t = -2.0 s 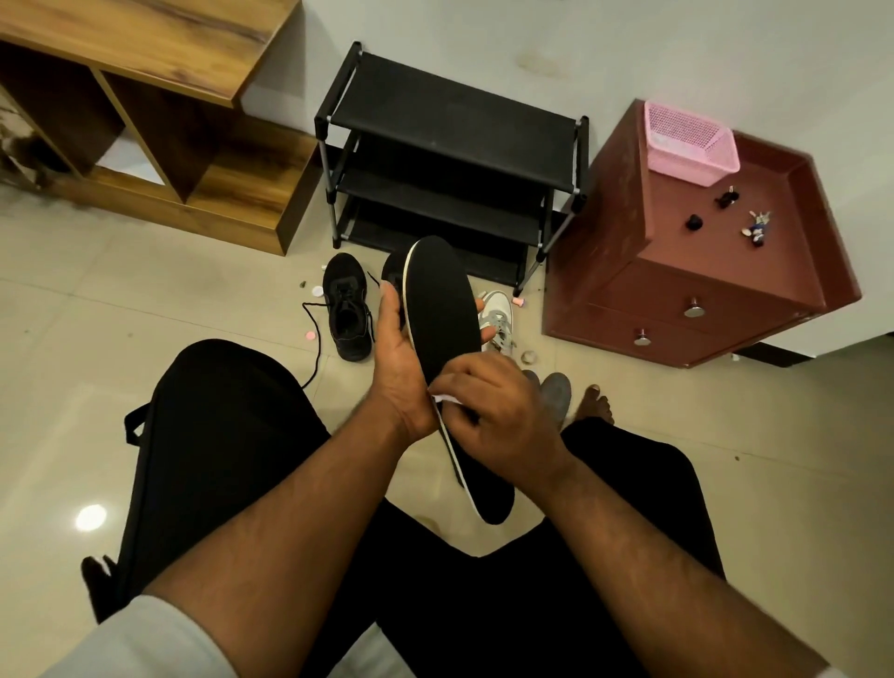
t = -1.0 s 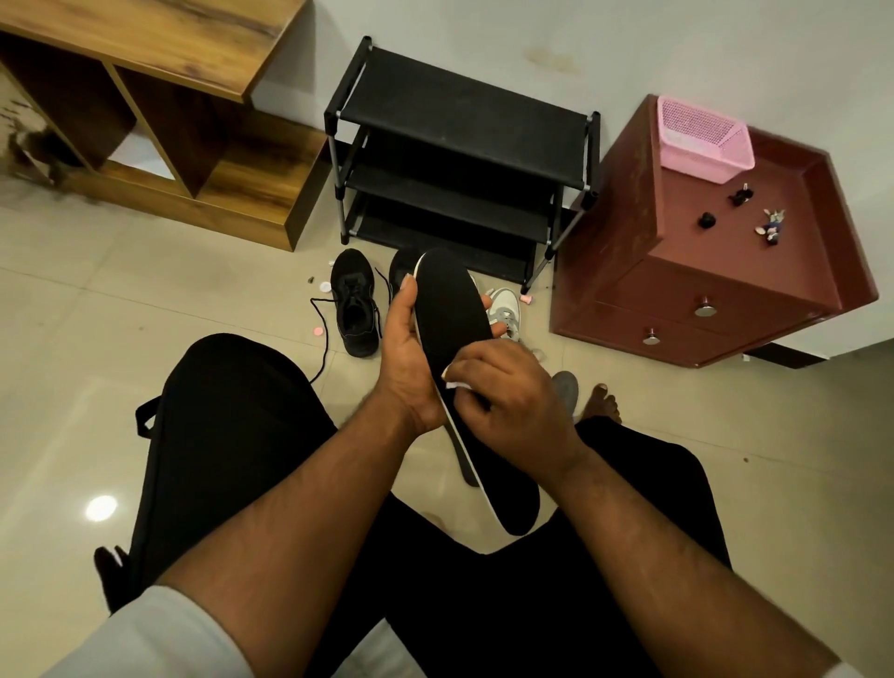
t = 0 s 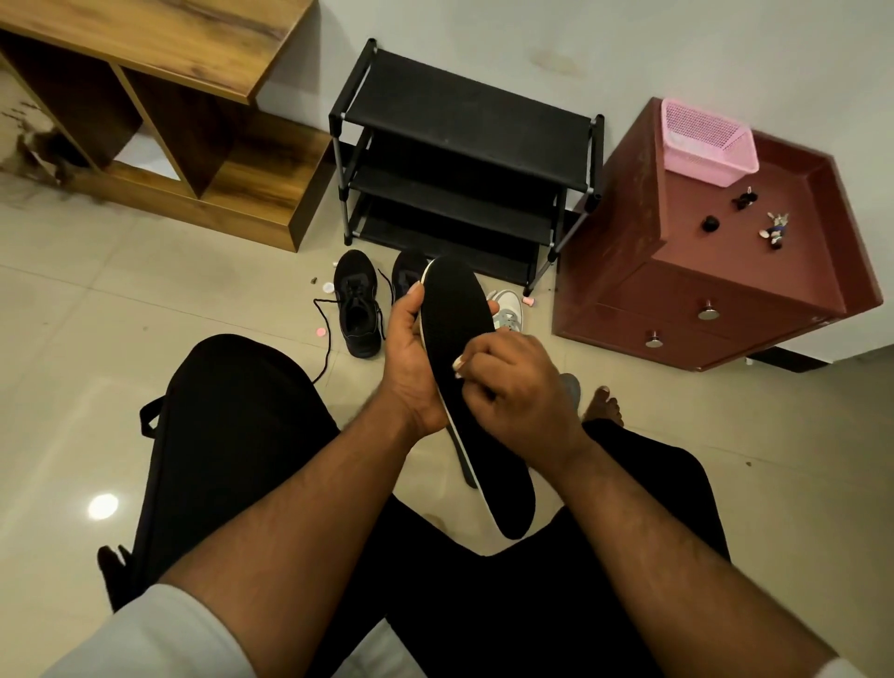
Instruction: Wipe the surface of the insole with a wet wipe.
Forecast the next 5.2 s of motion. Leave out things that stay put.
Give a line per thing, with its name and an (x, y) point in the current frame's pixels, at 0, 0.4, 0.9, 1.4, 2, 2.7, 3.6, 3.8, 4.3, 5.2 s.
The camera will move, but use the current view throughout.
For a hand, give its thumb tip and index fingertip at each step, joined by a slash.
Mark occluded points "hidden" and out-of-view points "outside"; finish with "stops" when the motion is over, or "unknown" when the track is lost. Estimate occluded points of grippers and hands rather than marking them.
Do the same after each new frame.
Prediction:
small white wipe with orange tip: (460, 366) (453, 365) (434, 364) (427, 353) (462, 321) (485, 307) (439, 297) (487, 279) (474, 270) (434, 302)
left hand: (422, 284)/(498, 309) (420, 283)/(493, 304) (425, 283)/(493, 305) (425, 280)/(487, 304) (429, 282)/(489, 299) (432, 286)/(488, 304) (422, 285)/(481, 294) (428, 284)/(490, 290) (433, 287)/(493, 293) (433, 290)/(490, 302)
right hand: (469, 372)/(463, 375) (463, 369)/(458, 373) (443, 370)/(438, 372) (437, 359)/(433, 361) (474, 324)/(467, 329) (493, 306)/(487, 311) (455, 298)/(447, 301) (496, 282)/(489, 283) (483, 268)/(476, 269) (446, 295)/(436, 300)

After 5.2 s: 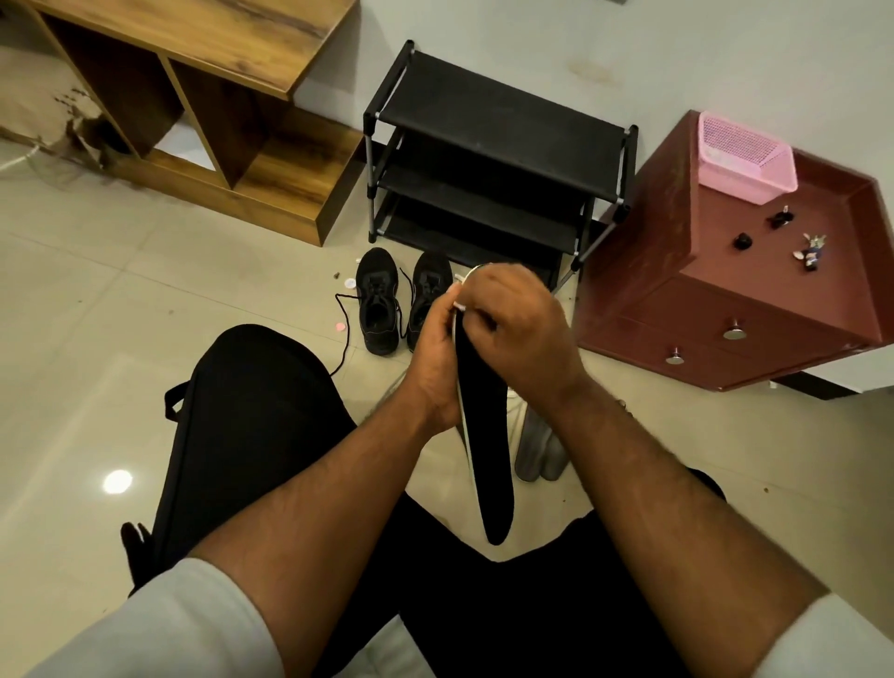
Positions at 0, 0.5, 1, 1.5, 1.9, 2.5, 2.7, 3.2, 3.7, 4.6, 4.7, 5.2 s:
black insole: (483, 403) (485, 402) (483, 400) (483, 407) (495, 416) (498, 414) (490, 405) (496, 408) (486, 398) (481, 382) stops
small white wipe with orange tip: (461, 305) (452, 343) (449, 361) (486, 325) (484, 265) (502, 278) (487, 303) (468, 285) (543, 382) (488, 289) (500, 261) (490, 336)
left hand: (460, 292)/(518, 308) (451, 284)/(509, 312) (447, 277)/(504, 310) (436, 279)/(508, 298) (452, 287)/(522, 301) (461, 283)/(523, 297) (447, 280)/(508, 299) (463, 289)/(515, 309) (431, 272)/(508, 293) (458, 291)/(512, 308) (460, 290)/(517, 308) (468, 292)/(518, 313)
right hand: (474, 299)/(463, 303) (463, 347)/(455, 346) (457, 363)/(451, 363) (498, 323)/(490, 329) (497, 262)/(488, 268) (517, 276)/(505, 279) (502, 302)/(491, 305) (482, 281)/(471, 289) (531, 380)/(538, 365) (496, 285)/(480, 280) (506, 255)/(492, 248) (479, 331)/(465, 313)

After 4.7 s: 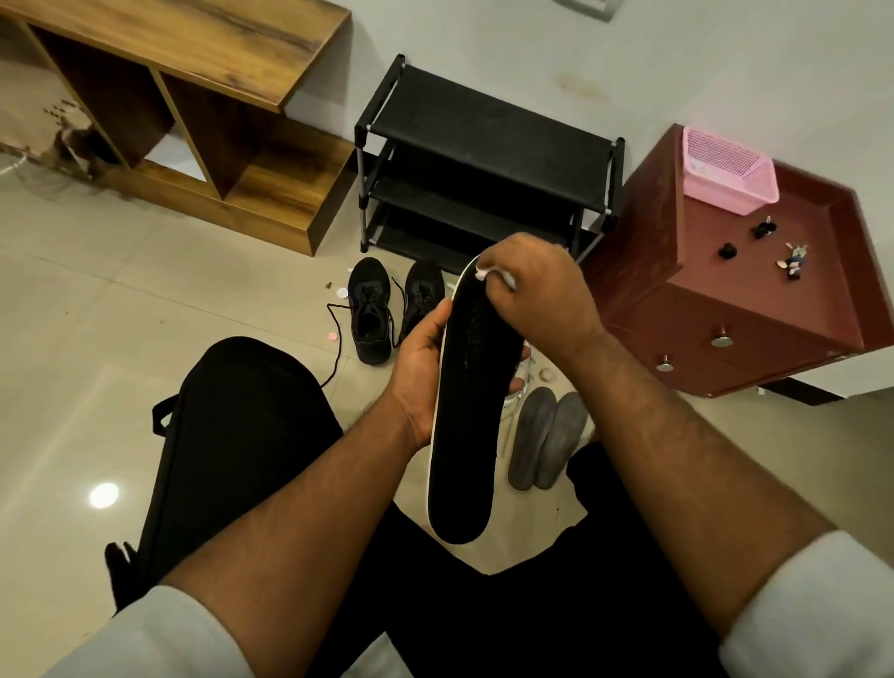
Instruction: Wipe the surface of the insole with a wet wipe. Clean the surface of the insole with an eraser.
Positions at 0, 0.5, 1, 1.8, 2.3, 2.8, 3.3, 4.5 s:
black insole: (472, 397) (472, 391) (470, 385) (476, 391) (471, 393) (467, 388) (465, 383) (471, 364)
small white wipe with orange tip: (489, 274) (479, 349) (509, 322) (521, 294) (517, 338) (515, 334) (488, 368) (462, 327)
left hand: (450, 303)/(507, 321) (457, 305)/(507, 326) (446, 297)/(501, 306) (456, 299)/(507, 312) (455, 300)/(503, 315) (448, 294)/(491, 306) (445, 294)/(491, 313) (454, 296)/(504, 315)
right hand: (495, 268)/(481, 262) (468, 344)/(455, 327) (498, 327)/(495, 303) (526, 304)/(519, 293) (526, 349)/(520, 334) (525, 342)/(519, 329) (499, 374)/(491, 363) (474, 338)/(464, 326)

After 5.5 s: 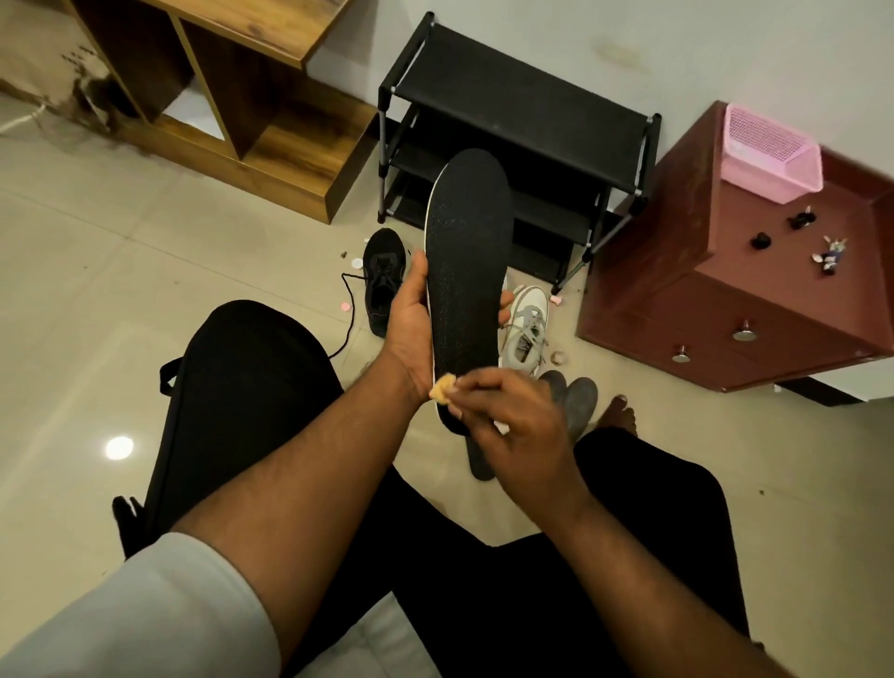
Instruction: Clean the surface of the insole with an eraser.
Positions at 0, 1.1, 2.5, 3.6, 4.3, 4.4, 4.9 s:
black insole: (467, 291) (479, 282) (383, 435) (405, 408) stops
dusty dark grey insole: (479, 457) (479, 457) (479, 457) (497, 371) (482, 475) (481, 470) (490, 471)
small white wipe with orange tip: (446, 389) (503, 248) (490, 388) (563, 272) (517, 306) (512, 314) (489, 342)
left hand: (430, 247)/(507, 283) (434, 258)/(502, 269) (397, 404)/(379, 396) (447, 209)/(500, 206) (462, 330)/(534, 343) (460, 326)/(532, 342) (464, 320)/(537, 347)
right hand: (455, 401)/(446, 388) (515, 258)/(511, 247) (486, 387)/(488, 386) (555, 271)/(562, 262) (528, 303)/(515, 282) (521, 311)/(508, 292) (493, 344)/(480, 330)

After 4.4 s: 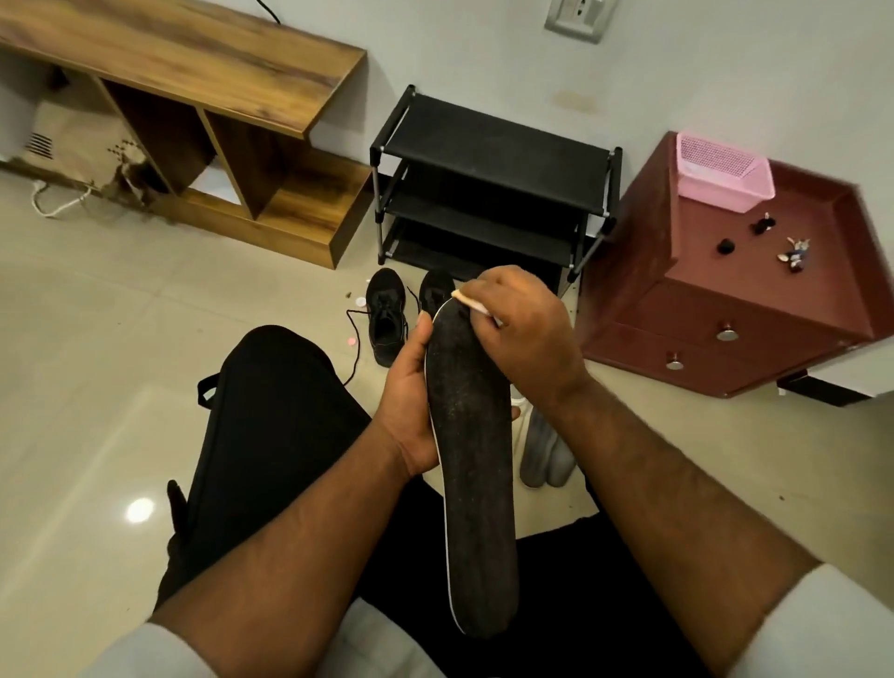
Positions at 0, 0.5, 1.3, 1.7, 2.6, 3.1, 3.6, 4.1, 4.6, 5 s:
small white wipe with orange tip: (472, 303) (457, 330) (483, 300) (496, 305) (507, 322) (493, 329) (496, 342) (500, 339) (496, 346) (504, 357)
left hand: (431, 317)/(496, 330) (436, 315)/(502, 335) (457, 308)/(524, 333) (455, 319)/(527, 349) (449, 314)/(510, 336) (433, 312)/(490, 326) (441, 316)/(498, 336) (448, 319)/(506, 340) (443, 325)/(502, 346) (456, 327)/(515, 353)
right hand: (479, 300)/(467, 286) (460, 331)/(449, 320) (491, 304)/(481, 301) (502, 308)/(494, 304) (514, 330)/(503, 317) (499, 335)/(490, 328) (502, 347)/(492, 339) (505, 343)/(496, 337) (500, 352)/(493, 343) (504, 358)/(495, 352)

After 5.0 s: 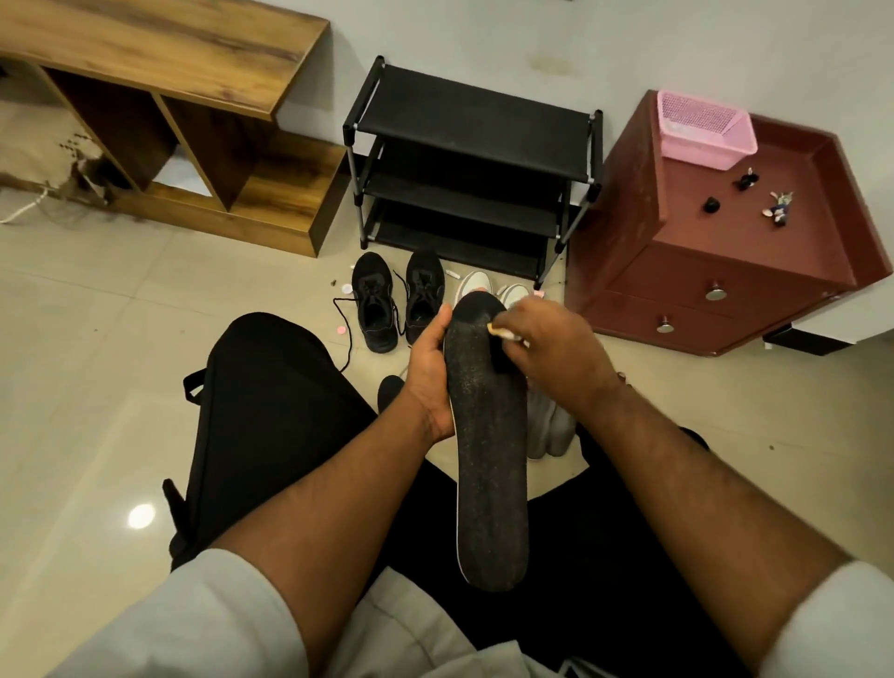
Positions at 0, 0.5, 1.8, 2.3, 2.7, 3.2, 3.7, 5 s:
small white wipe with orange tip: (503, 333) (511, 333) (490, 338) (481, 338) (489, 313) (499, 304) (500, 316) (510, 326)
left hand: (452, 306)/(514, 328) (468, 310)/(525, 328) (469, 304)/(523, 322) (470, 304)/(522, 323) (484, 307)/(526, 321) (490, 310)/(530, 326) (488, 308)/(529, 323) (470, 299)/(525, 319)
right hand: (503, 334)/(494, 328) (510, 335)/(503, 330) (489, 341)/(481, 331) (481, 341)/(473, 332) (490, 313)/(484, 311) (503, 305)/(497, 300) (504, 319)/(498, 311) (508, 329)/(504, 315)

